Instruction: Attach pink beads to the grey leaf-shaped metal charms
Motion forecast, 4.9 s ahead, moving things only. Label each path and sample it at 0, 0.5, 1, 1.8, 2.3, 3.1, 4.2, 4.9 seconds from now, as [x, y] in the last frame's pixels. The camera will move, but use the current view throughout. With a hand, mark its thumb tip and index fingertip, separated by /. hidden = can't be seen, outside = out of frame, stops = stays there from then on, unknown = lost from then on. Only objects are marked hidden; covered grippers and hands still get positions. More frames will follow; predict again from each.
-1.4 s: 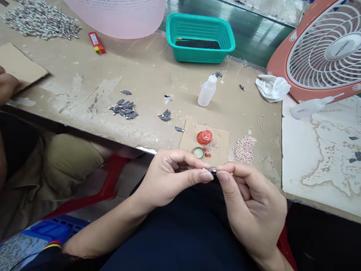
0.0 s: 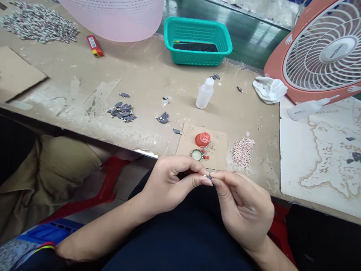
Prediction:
grey leaf-shaped metal charm: [209, 177] [206, 179] [205, 178] [158, 125] [185, 166] [171, 155] [247, 208] [182, 138]
crumpled white cloth: [270, 90] [270, 90] [270, 90] [270, 90] [270, 90] [255, 82] hidden [334, 109]
left hand: [212, 178]/[209, 183] [207, 179]/[207, 186] [197, 182]/[210, 181] [162, 130]/[155, 134] [184, 161]/[179, 165] [168, 151]/[166, 154] [254, 203]/[225, 197] [185, 136]/[173, 139]
right hand: [216, 182]/[211, 178] [214, 185]/[210, 181] [238, 181]/[242, 171] [266, 168]/[266, 167] [244, 169]/[246, 170] [245, 87]/[253, 79] unknown

